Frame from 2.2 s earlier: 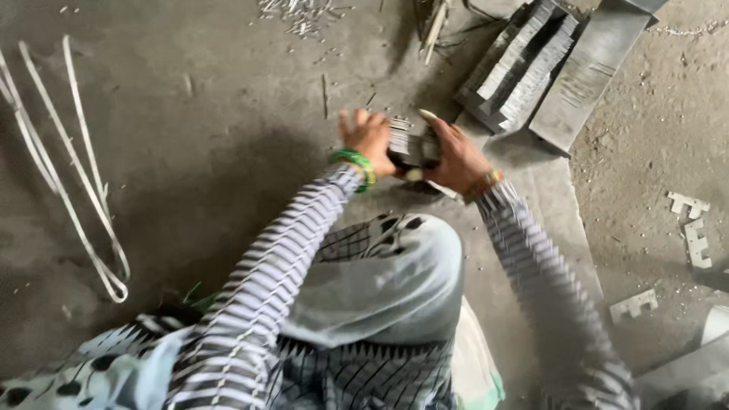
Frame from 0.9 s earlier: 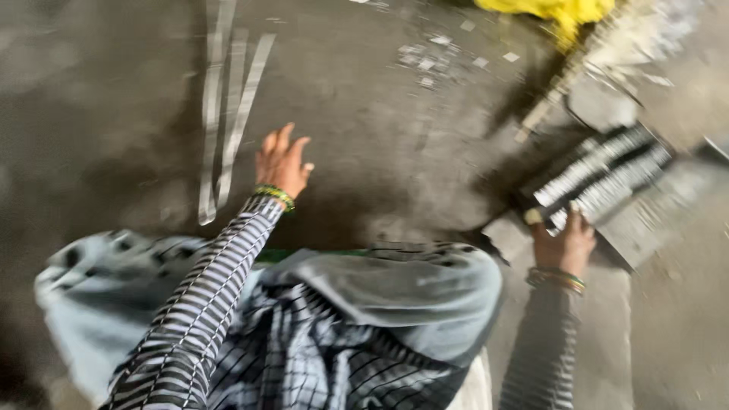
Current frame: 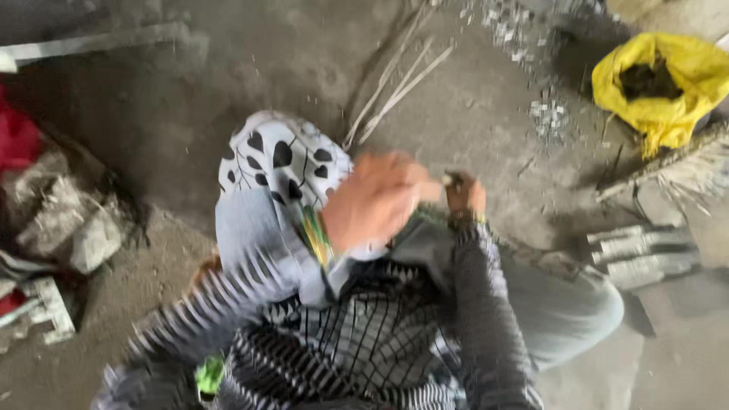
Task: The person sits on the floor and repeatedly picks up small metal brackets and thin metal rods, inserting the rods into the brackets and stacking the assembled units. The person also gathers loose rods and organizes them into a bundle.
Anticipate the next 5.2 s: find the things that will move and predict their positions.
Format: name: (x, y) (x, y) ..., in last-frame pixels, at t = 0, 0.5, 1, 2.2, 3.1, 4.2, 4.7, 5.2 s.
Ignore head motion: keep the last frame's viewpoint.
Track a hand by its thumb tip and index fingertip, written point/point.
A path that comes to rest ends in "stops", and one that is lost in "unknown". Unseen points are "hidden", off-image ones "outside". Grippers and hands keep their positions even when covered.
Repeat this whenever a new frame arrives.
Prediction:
long bent wire hook: (390, 66) (390, 66) (404, 22) (434, 14) outside (454, 13) (458, 66) (530, 33)
short V-shaped wire hook: (404, 87) (404, 87) (404, 87) (445, 110) (343, 3) (355, 45) stops
left hand: (420, 205)/(433, 193) (398, 235)/(428, 213) (248, 220)/(228, 189) (394, 127)/(388, 124) (363, 3)/outside (425, 133)/(426, 130) (388, 156)/(387, 136) (386, 143)/(386, 126)
right hand: (447, 185)/(451, 175) (408, 186)/(407, 175) (358, 152)/(373, 149) (432, 173)/(439, 169) (354, 48)/(359, 33) (442, 129)/(432, 133) (421, 196)/(419, 189) (499, 110)/(495, 102)

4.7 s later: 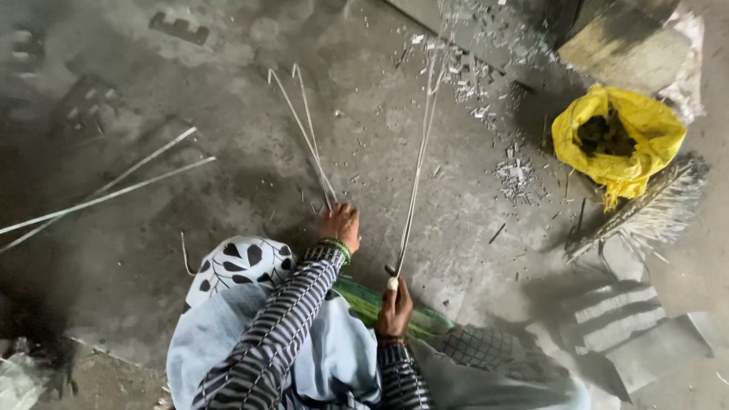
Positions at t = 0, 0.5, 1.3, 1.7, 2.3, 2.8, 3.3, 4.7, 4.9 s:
long bent wire hook: (424, 148) (493, 104) (497, 47) (476, 40) outside (469, 54) outside (516, 96) (485, 146)
pile of notched metal brackets: hidden hidden (483, 27) (483, 27) (483, 27) (483, 27) (483, 27) (502, 23) (492, 25)
left hand: (356, 235)/(354, 213) (353, 220)/(352, 201) (354, 252)/(352, 234) (357, 253)/(352, 234) (359, 253)/(354, 237) (359, 243)/(356, 225) (360, 250)/(355, 233) (358, 227)/(357, 210) (361, 216)/(359, 200)
right hand: (393, 282)/(392, 271) (467, 180)/(463, 172) (480, 112)/(473, 116) (454, 124)/(453, 117) (488, 44)/(489, 50) (445, 178)/(454, 166) (497, 22)/(496, 24) (485, 187)/(483, 180) (436, 293)/(449, 277)

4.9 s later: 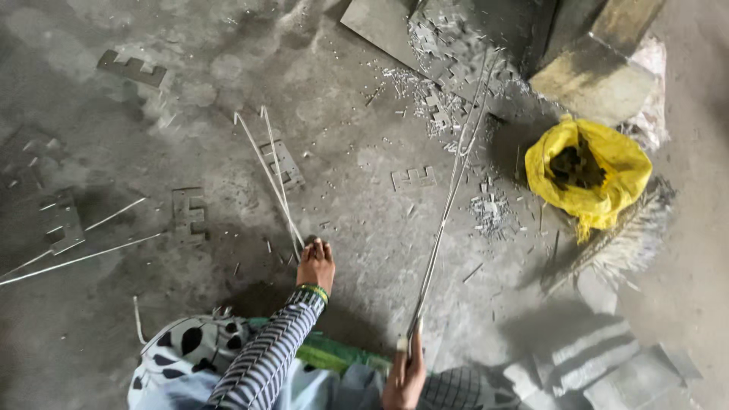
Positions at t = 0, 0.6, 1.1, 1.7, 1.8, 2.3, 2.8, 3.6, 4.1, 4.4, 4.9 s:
long bent wire hook: (453, 188) (497, 58) (449, 202) (491, 271) (518, 181) (494, 158) (492, 286) (475, 284) (510, 252) (515, 225) (470, 276)
pile of notched metal brackets: (456, 68) (468, 59) (461, 102) (442, 142) (441, 131) (438, 93) (435, 126) (482, 161) (473, 177) (475, 155) (466, 167)
left hand: (326, 260)/(325, 243) (327, 260)/(326, 241) (329, 240)/(326, 225) (351, 301)/(353, 276) (351, 299)/(352, 276) (368, 283)/(367, 261) (369, 312)/(376, 291) (428, 291)/(422, 275) (507, 307)/(497, 276) (493, 262)/(485, 235) (465, 345)/(456, 310)
right hand: (405, 348)/(419, 328) (469, 149)/(472, 141) (444, 353)/(452, 328) outside (500, 326)/(488, 328) (465, 282)/(469, 257) outside outside outside/(470, 391) (458, 374)/(466, 350) outside

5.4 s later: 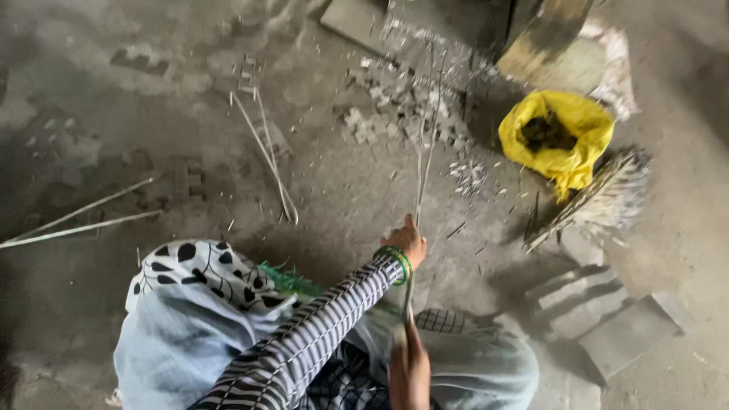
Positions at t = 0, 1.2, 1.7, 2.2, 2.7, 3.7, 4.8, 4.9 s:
long bent wire hook: (424, 177) (397, 181) (399, 190) (389, 168) (334, 113) (320, 113) (292, 129) (292, 129)
short V-shaped wire hook: (268, 156) (268, 156) (268, 156) (268, 156) (268, 156) (252, 127) (377, 85) (383, 111)
pile of notched metal brackets: (399, 105) (376, 76) (396, 93) (388, 106) (393, 88) stops
left hand: (419, 239)/(405, 217) (406, 221)/(402, 211) (408, 231)/(398, 221) (408, 257)/(393, 244) (282, 156)/(279, 157) (306, 181)/(277, 169) (293, 166)/(286, 153) (307, 174)/(302, 159)
right hand: (402, 339)/(407, 317) (404, 370)/(405, 347) (398, 370)/(403, 349) (391, 333)/(390, 314) (314, 193)/(323, 176) (304, 186)/(309, 180) (394, 145)/(392, 130) (392, 179)/(392, 162)

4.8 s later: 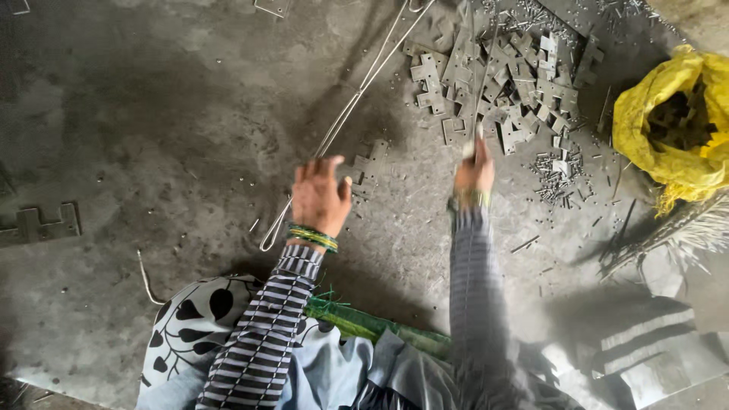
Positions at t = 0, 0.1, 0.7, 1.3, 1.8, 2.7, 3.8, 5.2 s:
short V-shaped wire hook: (478, 68) (477, 111) (628, 64) (522, 186) (592, 9) (584, 24) outside (498, 59)
pile of notched metal brackets: (501, 82) (501, 84) (495, 140) (484, 144) (467, 154) (476, 138) (459, 155) (451, 157)
single notched metal bracket: (371, 163) (371, 163) (371, 163) (365, 135) (131, 168) (130, 186) stops
left hand: (351, 182)/(343, 161) (365, 192)/(362, 170) (371, 186)/(375, 155) (358, 155)/(350, 141) (197, 112)/(174, 107) (358, 210)/(351, 196) (364, 212)/(355, 193) (369, 216)/(359, 206)
right hand: (476, 156)/(479, 133) (464, 202)/(469, 180) (588, 123)/(606, 107) (475, 267)/(500, 241) (552, 102)/(571, 76) (575, 78)/(573, 59) (531, 9)/outside (509, 132)/(513, 120)

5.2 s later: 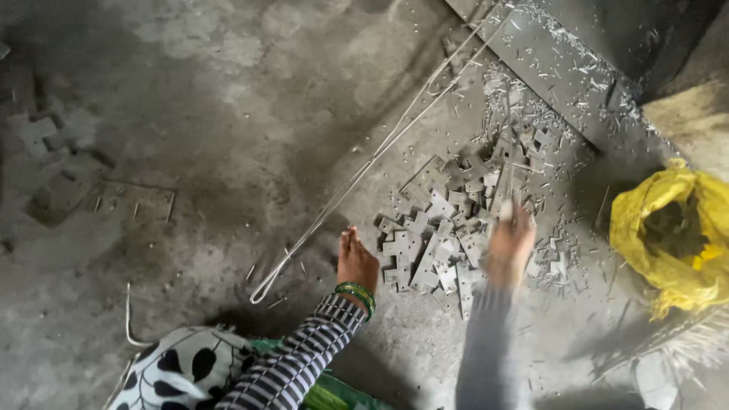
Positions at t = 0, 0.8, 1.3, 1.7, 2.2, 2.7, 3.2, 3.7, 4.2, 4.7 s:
short V-shaped wire hook: (509, 142) (478, 142) (477, 327) (459, 183) (489, 317) (530, 182) (479, 297) (344, 161) (323, 158) (323, 158)
pile of notched metal brackets: (456, 222) (470, 208) (471, 227) (469, 221) (468, 239) (469, 215) (465, 247) (458, 236) stops
left hand: (366, 262)/(358, 251) (371, 247)/(362, 236) (382, 274)/(375, 243) (370, 309)/(363, 284) (394, 300)/(387, 274) (393, 296)/(386, 270) (397, 281)/(388, 257) (310, 212)/(306, 193) (289, 191)/(294, 177) (331, 210)/(330, 196)
right hand: (509, 205)/(515, 193) (466, 212)/(473, 192) (477, 369)/(483, 345) (454, 232)/(459, 214) (495, 345)/(496, 326) (526, 236)/(529, 217) (457, 350)/(466, 327) (351, 226)/(358, 221) (380, 156)/(411, 137) (391, 215)/(406, 198)

